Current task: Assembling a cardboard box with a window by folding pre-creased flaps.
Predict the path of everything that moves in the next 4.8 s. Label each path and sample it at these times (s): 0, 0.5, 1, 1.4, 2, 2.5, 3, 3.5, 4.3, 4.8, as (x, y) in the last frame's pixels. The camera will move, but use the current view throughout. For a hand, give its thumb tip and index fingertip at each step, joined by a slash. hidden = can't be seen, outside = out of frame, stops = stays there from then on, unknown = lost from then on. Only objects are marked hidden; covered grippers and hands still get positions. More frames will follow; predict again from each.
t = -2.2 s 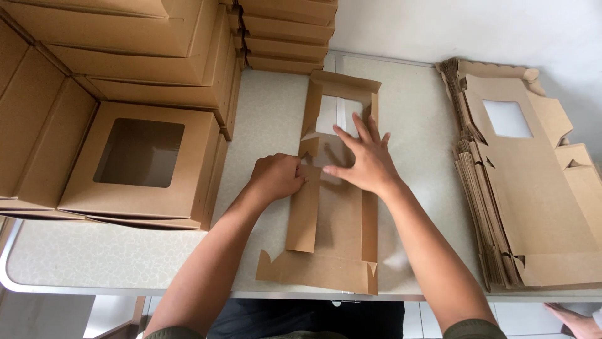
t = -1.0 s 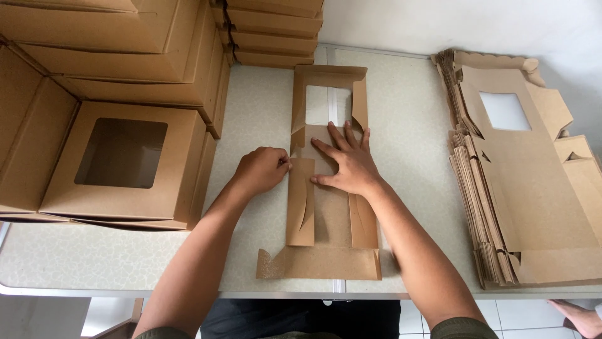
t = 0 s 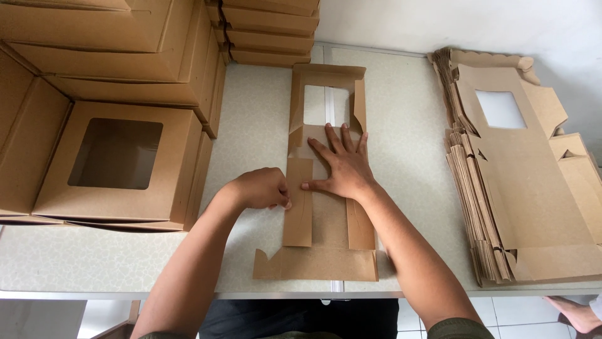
left hand: (284, 207)/(282, 211) (283, 221)/(282, 226) (287, 221)/(287, 227) (285, 238)/(282, 239) (289, 230)/(287, 232) (287, 189)/(286, 196) (291, 188)/(296, 163) (291, 188)/(296, 164) (292, 188)/(295, 164) (293, 189)/(298, 170)
right hand: (301, 187)/(310, 141) (305, 184)/(312, 138) (305, 184)/(312, 138) (303, 184)/(312, 138) (306, 184)/(313, 138) (308, 185)/(314, 139) (306, 193)/(307, 178) (279, 267)/(284, 255) (288, 284)/(299, 266) (304, 271)/(319, 256)

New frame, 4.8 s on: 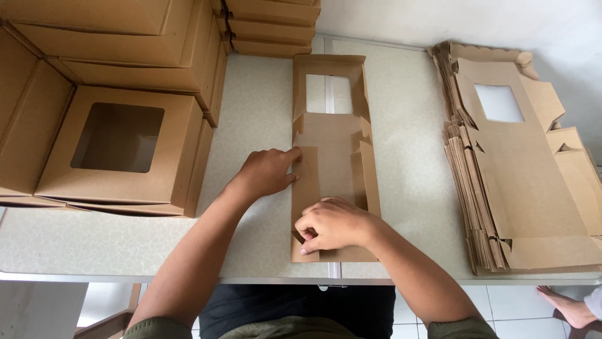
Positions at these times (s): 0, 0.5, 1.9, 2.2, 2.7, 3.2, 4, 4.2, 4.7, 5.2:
left hand: (292, 178)/(297, 159) (290, 187)/(297, 167) (293, 261)/(290, 270) (294, 258)/(291, 259) (286, 240)/(284, 241) (296, 241)/(296, 241) (283, 188)/(280, 194) (316, 176)/(312, 175) (368, 194)/(354, 197) (365, 184)/(363, 187)
right hand: (303, 256)/(317, 242) (300, 252)/(314, 239) (320, 226)/(311, 235) (308, 234)/(315, 234) (305, 244)/(314, 239) (307, 242)/(316, 236) (325, 169)/(350, 184) (367, 128)/(378, 153) (386, 198)/(391, 209) (383, 253)/(390, 226)

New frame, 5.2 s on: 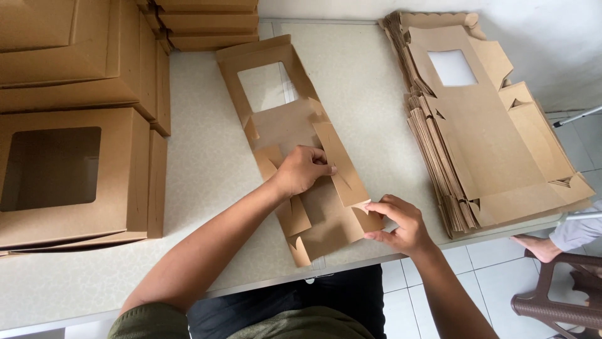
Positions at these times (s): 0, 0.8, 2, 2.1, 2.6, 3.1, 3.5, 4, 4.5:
brown cardboard box with window: (295, 147) (292, 149) (296, 141) (296, 141) (294, 142) (295, 139) (288, 141) (277, 140) (277, 140)
left hand: (335, 169)/(334, 172) (340, 175)/(348, 180) (331, 203)/(328, 198) (326, 202)/(325, 198) (312, 199)/(321, 201) (317, 202)/(318, 204) (299, 226)/(296, 213) (280, 220)/(278, 209) (284, 238)/(284, 223)
right hand: (362, 234)/(365, 207) (370, 207)/(364, 185) (389, 156)/(388, 144) (377, 184)/(376, 174) (324, 221)/(324, 221) (305, 218)/(322, 193) (324, 216)/(324, 181) (339, 125)/(331, 113) (352, 171)/(338, 130)

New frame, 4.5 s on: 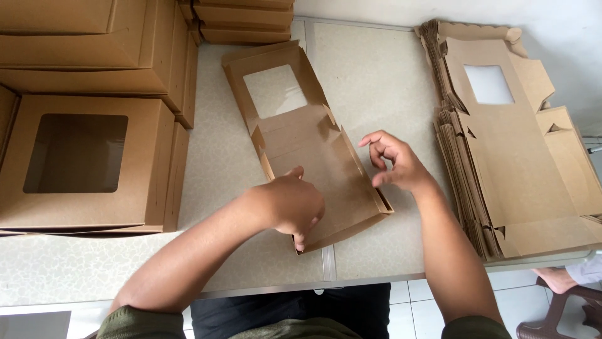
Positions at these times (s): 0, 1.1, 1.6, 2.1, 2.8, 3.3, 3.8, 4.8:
brown cardboard box with window: (301, 148) (314, 144) (309, 148) (309, 157) (326, 113) (327, 108) (329, 108) (321, 120)
left hand: (299, 251)/(300, 233) (298, 231)/(289, 224) (361, 254)/(336, 217) (354, 244)/(327, 247) (297, 170)/(293, 174) (306, 178)/(306, 180) (313, 181)/(314, 179) (285, 120)/(281, 93)
right hand: (375, 186)/(362, 142) (342, 187)/(370, 176) (331, 188)/(360, 190) (349, 158)/(349, 147) (379, 137)/(378, 124) (366, 134)/(361, 130) (365, 133)/(363, 130) (354, 148)/(350, 148)

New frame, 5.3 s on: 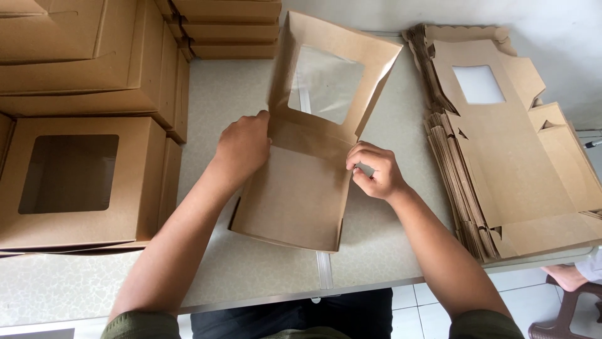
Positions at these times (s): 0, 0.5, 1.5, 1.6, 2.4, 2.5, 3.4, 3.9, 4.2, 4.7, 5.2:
brown cardboard box with window: (308, 153) (306, 158) (338, 154) (340, 154) (339, 153) (338, 153) (334, 153) (341, 153) (340, 153) (322, 150) (307, 151)
left hand: (263, 142)/(262, 130) (263, 129)/(262, 127) (289, 146)/(294, 142) (294, 151)/(300, 147) (298, 151)/(304, 150) (295, 149)/(301, 146) (306, 161)/(299, 155) (296, 164)/(309, 159) (307, 180)/(311, 180) (274, 156)/(279, 144) (265, 151)/(265, 146)
right hand: (355, 165)/(349, 172) (355, 167)/(350, 174) (380, 141)/(373, 151) (381, 140)/(373, 151) (375, 142)/(364, 150) (376, 143)/(364, 150) (366, 147)/(358, 142) (372, 146)/(361, 141) (372, 146)/(361, 140) (368, 147)/(352, 143) (351, 153)/(342, 157)

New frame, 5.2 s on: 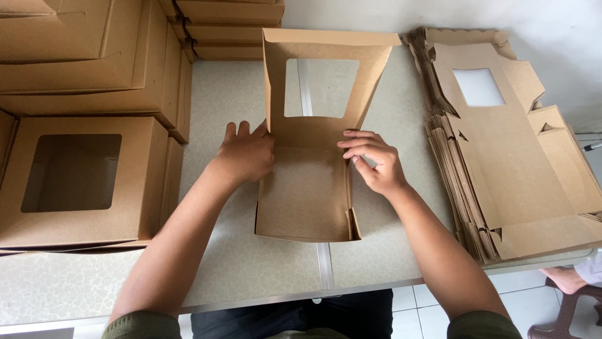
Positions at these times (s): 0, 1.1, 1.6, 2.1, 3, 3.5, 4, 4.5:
brown cardboard box with window: (309, 151) (294, 166) (291, 162) (288, 154) (296, 154) (294, 154) (301, 164) (305, 166)
left hand: (266, 151)/(267, 146) (247, 176)/(257, 149) (249, 167)/(272, 146) (245, 159)/(262, 144) (252, 154)/(265, 149) (242, 155)/(237, 158) (249, 149)/(240, 148) (248, 155)/(241, 134)
right hand: (352, 153)/(343, 157) (343, 174)/(330, 184) (335, 174)/(327, 185) (340, 167)/(329, 165) (337, 155)/(345, 153) (347, 152)/(364, 138) (349, 163)/(376, 142) (356, 159)/(371, 127)

